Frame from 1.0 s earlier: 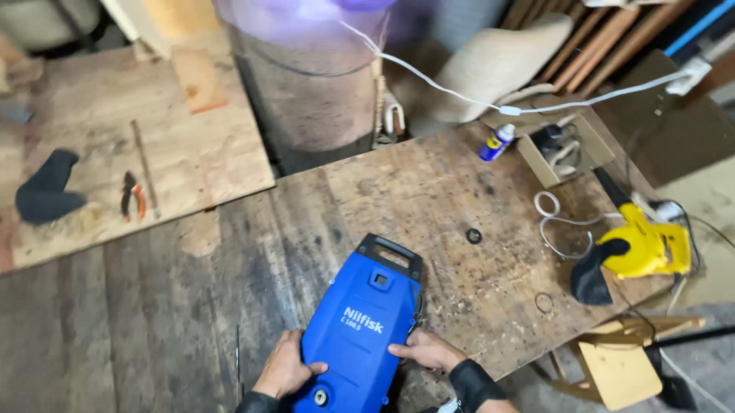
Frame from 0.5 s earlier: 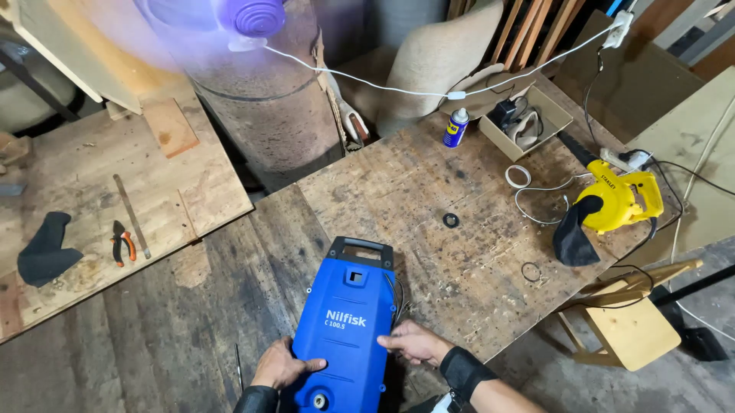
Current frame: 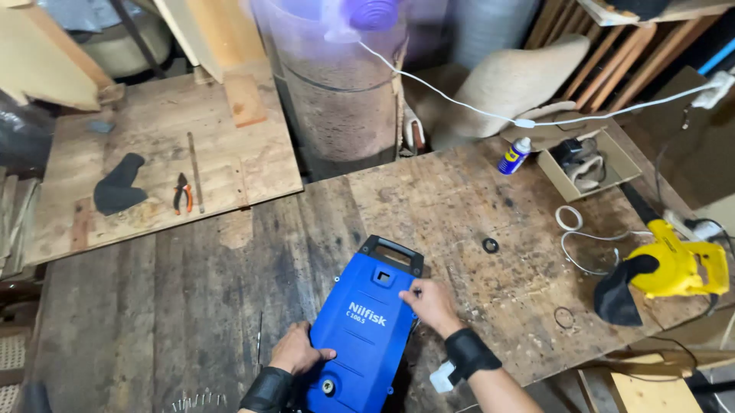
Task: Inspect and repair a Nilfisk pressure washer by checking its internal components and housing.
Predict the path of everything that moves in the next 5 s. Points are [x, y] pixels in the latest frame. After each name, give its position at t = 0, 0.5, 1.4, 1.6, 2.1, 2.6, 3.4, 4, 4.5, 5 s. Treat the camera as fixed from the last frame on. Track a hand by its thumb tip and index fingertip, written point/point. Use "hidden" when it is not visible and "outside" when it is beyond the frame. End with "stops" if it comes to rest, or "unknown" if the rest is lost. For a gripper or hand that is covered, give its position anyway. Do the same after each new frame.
blue Nilfisk pressure washer: [362, 327] [367, 321] [377, 319] [384, 335] [389, 367] [394, 361] stops
black plastic carry handle: [393, 254] [386, 249] [421, 271] [440, 299] [456, 333] [467, 318] [489, 319] [473, 309] stops
left hand: [333, 354]/[308, 331] [323, 350]/[309, 338] [335, 344]/[327, 316] [339, 348]/[337, 317] [371, 336]/[353, 329] [355, 341]/[353, 318] [356, 344]/[340, 320] [326, 382]/[312, 375] [320, 369]/[306, 359] [327, 380]/[319, 353]
right hand: [400, 296]/[411, 298] [396, 261]/[404, 252] [433, 280]/[440, 273] [451, 312]/[458, 307] [449, 319]/[458, 321] [456, 307]/[455, 298] [481, 310]/[497, 310] [440, 338]/[459, 341] [443, 351]/[456, 346] [446, 343]/[461, 340]

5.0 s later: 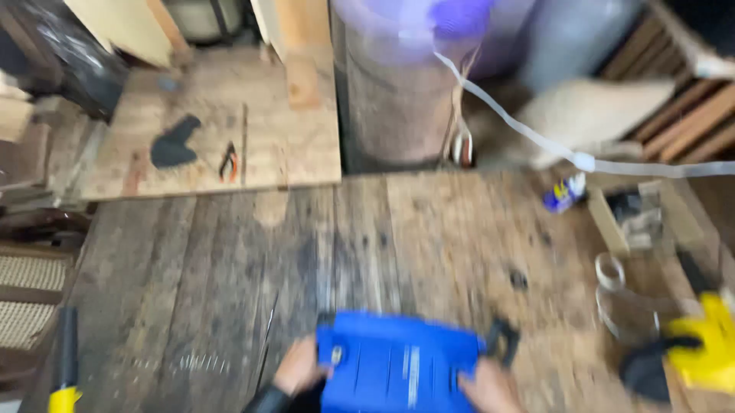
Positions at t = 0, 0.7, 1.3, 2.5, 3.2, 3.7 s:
blue Nilfisk pressure washer: [396, 369] [392, 364] [389, 361] [397, 358] [388, 359] [406, 351]
left hand: [332, 374]/[330, 346] [321, 372]/[315, 347] [334, 363]/[319, 316] [337, 351]/[346, 306] [342, 346]/[328, 309] [342, 376]/[324, 352]
right hand: [456, 370]/[472, 372] [454, 362]/[473, 363] [446, 399]/[459, 383] [451, 389]/[450, 349] [427, 376]/[448, 362] [443, 354]/[466, 355]

